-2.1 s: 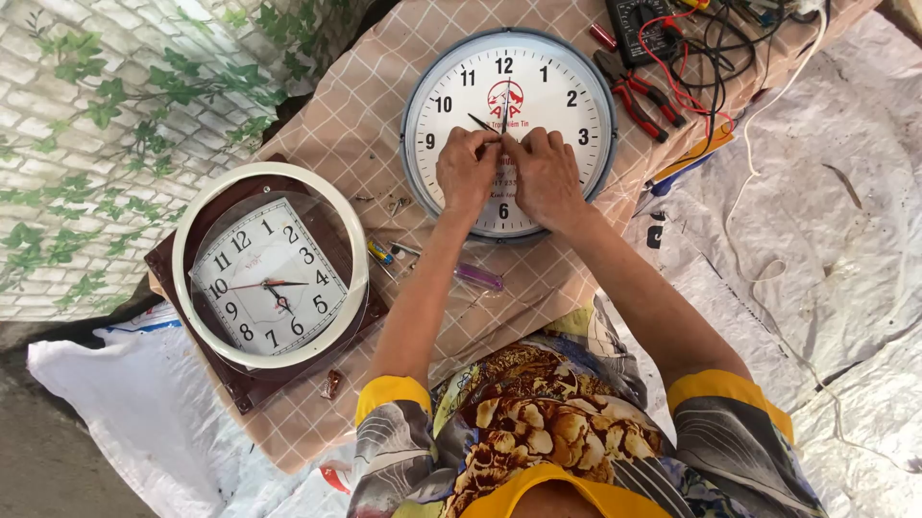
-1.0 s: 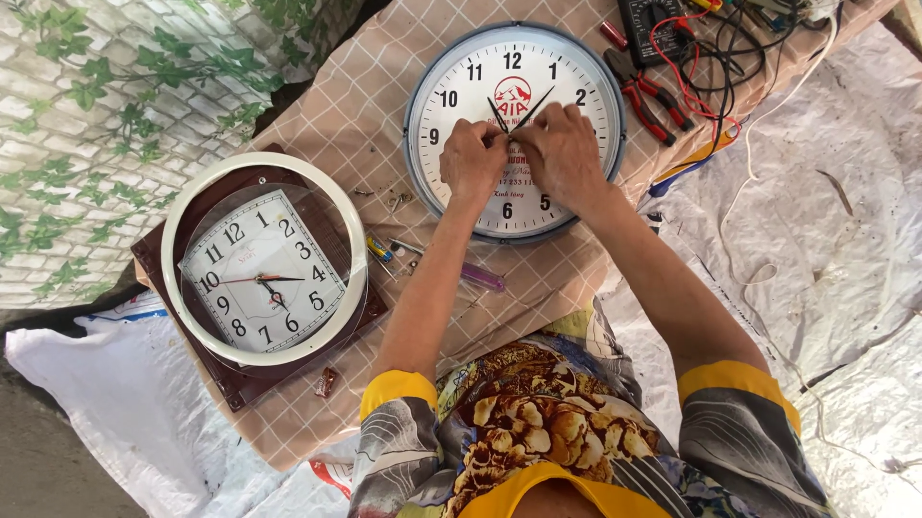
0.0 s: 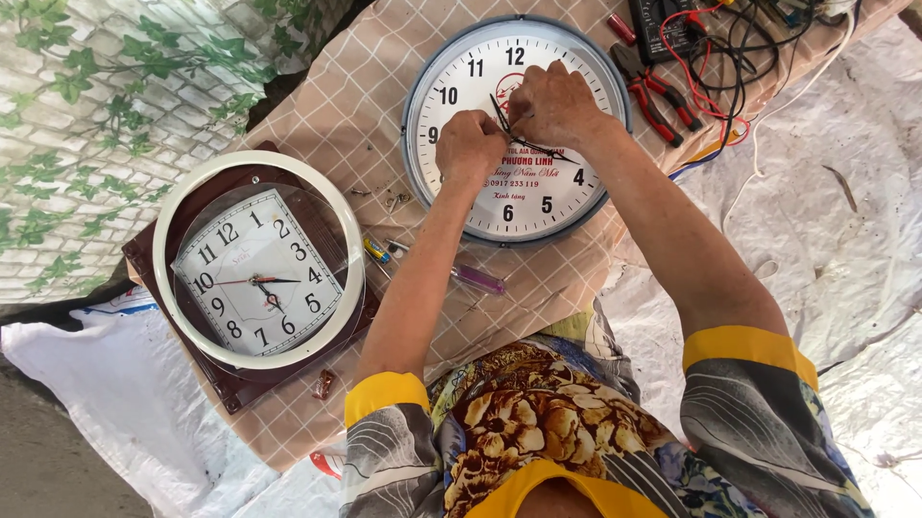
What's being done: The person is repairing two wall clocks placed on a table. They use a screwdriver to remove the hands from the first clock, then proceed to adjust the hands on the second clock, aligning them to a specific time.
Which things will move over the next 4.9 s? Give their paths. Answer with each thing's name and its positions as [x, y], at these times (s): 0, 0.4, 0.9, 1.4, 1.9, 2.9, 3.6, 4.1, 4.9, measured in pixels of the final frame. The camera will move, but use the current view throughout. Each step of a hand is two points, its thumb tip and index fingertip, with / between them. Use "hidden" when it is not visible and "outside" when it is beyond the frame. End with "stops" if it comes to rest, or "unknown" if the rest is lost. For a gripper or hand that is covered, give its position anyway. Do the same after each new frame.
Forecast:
long black minute hand: [545, 151] [544, 152] [528, 145] [524, 147] [522, 147] [520, 150] [522, 153] stops
right hand: [515, 130]/[516, 127] [516, 130]/[516, 126] [519, 129]/[519, 130] [523, 131]/[520, 131] [526, 128]/[521, 129] [528, 142]/[525, 141] [512, 144]/[518, 140] [532, 149]/[523, 140] [525, 173]/[524, 170]

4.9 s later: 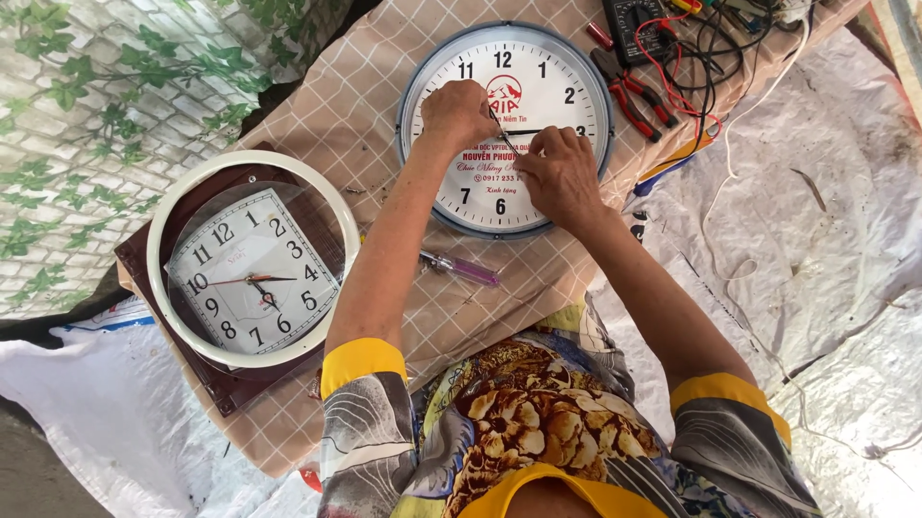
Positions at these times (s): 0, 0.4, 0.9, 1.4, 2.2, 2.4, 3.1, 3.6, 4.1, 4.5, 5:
purple-handled screwdriver: [442, 263] [442, 263] [442, 263] [442, 263] [442, 263] [442, 263] [433, 260] [435, 253] [431, 249] [444, 256] [451, 247]
left hand: [492, 133]/[484, 126] [493, 134]/[486, 126] [490, 121]/[483, 121] [457, 196]/[458, 191] [450, 269]/[445, 257] [457, 273]/[446, 263] [440, 297]/[429, 281] [436, 296]/[415, 279] [436, 298]/[416, 282] [447, 296]/[415, 271] [449, 298]/[418, 272]
right hand: [518, 166]/[517, 162] [523, 163]/[527, 163] [535, 168]/[533, 167] [572, 183]/[575, 178] [481, 245]/[476, 246] [416, 228]/[414, 230] [439, 274]/[429, 264] [433, 271]/[419, 261] [416, 262]/[409, 265] [440, 277]/[429, 271] [465, 271]/[437, 258]

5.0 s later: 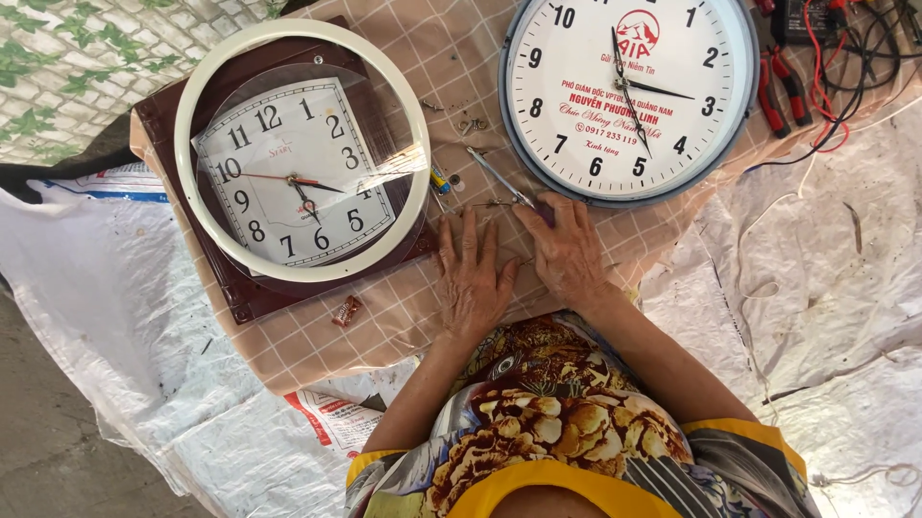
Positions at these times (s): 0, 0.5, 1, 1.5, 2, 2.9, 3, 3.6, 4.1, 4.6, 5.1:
purple-handled screwdriver: [526, 200] [538, 205] [530, 220] [531, 219] [535, 214] [536, 210] [534, 212] [532, 216] [533, 215] [542, 213] [545, 206]
small loose black clock hand: [490, 204] [490, 204] [508, 207] [522, 210] [511, 202] [501, 202] [497, 201] [515, 210] [519, 210] [512, 212] [505, 208]
left hand: [519, 255]/[493, 219] [520, 253]/[497, 220] [513, 227]/[504, 200] [511, 215]/[512, 207] [494, 212]/[500, 198] [499, 208]/[496, 198] [493, 207]/[490, 192] [518, 214]/[518, 210] [526, 207]/[525, 207] [522, 212]/[521, 207] [514, 205]/[514, 201]
right hand: [542, 230]/[518, 209] [559, 230]/[536, 209] [551, 238]/[542, 217] [558, 236]/[538, 219] [559, 231]/[553, 210] [552, 229]/[548, 212] [557, 225]/[548, 207] [563, 225]/[549, 205] [553, 237]/[548, 215] [558, 234]/[554, 214] [560, 228]/[546, 218]

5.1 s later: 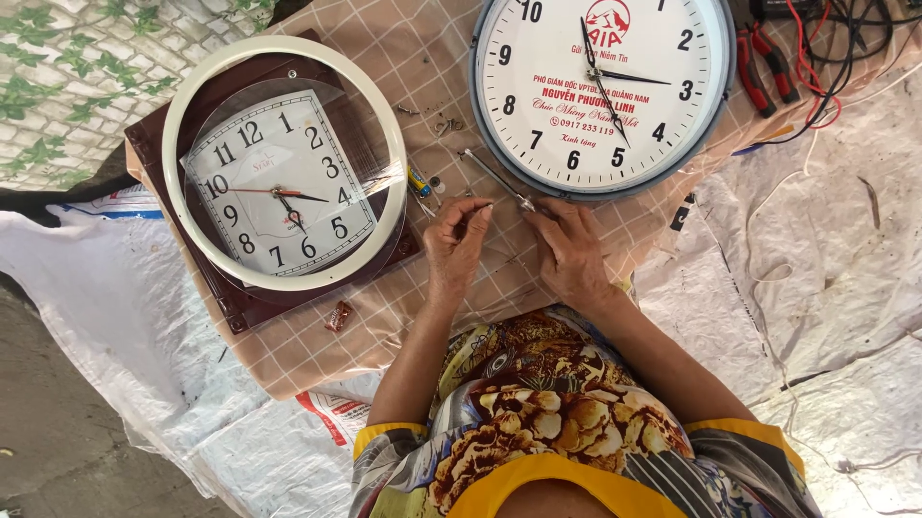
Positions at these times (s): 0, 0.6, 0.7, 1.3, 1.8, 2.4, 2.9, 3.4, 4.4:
purple-handled screwdriver: [526, 203] [519, 207] [519, 207] [512, 209] [512, 209] [512, 209] [510, 214] [510, 213] [518, 216]
small loose black clock hand: [483, 207] [473, 213] [472, 214] [464, 220] stops
left hand: [488, 205]/[489, 200] [488, 201]/[487, 198] [489, 202]/[487, 199] [460, 204]/[461, 200] [511, 238]/[483, 188] [502, 280]/[480, 239] [178, 336]/[147, 324] [178, 231]/[185, 235] [285, 9]/[266, 14]
right hand: [538, 224]/[523, 216] [529, 227]/[517, 213] [527, 229]/[518, 217] [564, 203]/[548, 194] [563, 175]/[558, 162] [482, 256]/[467, 244] [510, 237]/[495, 229] [517, 236]/[500, 230] [514, 244]/[508, 223]

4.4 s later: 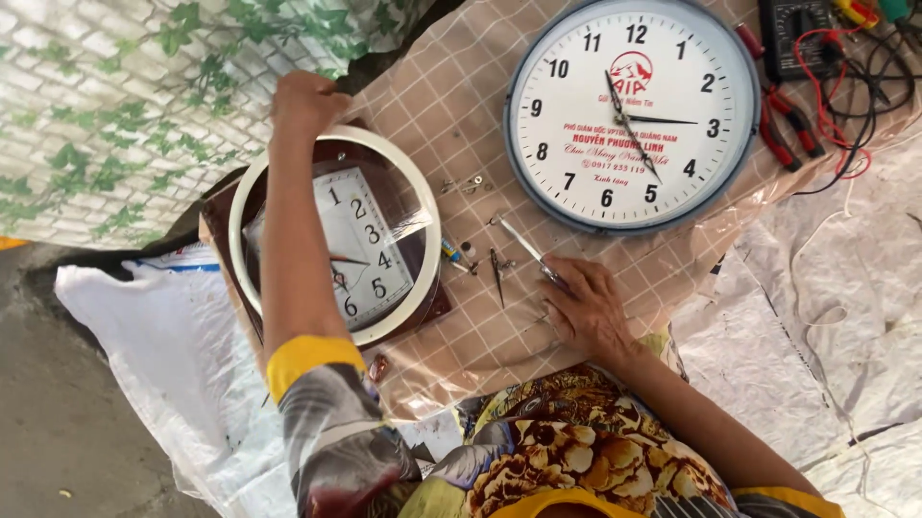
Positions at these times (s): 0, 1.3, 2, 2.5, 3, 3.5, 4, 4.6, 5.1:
left hand: [339, 100]/[324, 107] [441, 107]/[437, 112] [526, 146]/[522, 140] [595, 209]/[593, 190] [625, 204]/[622, 191] [627, 209]/[625, 213] [617, 177]/[621, 189] [584, 153]/[583, 140] [527, 154]/[490, 124]
right hand: [545, 301]/[539, 281] [548, 300]/[531, 278] [595, 256]/[576, 245] [622, 217]/[614, 204] [624, 217]/[631, 208] [636, 218]/[639, 214] [626, 185]/[625, 183] [644, 153]/[640, 155] [637, 111]/[632, 110]

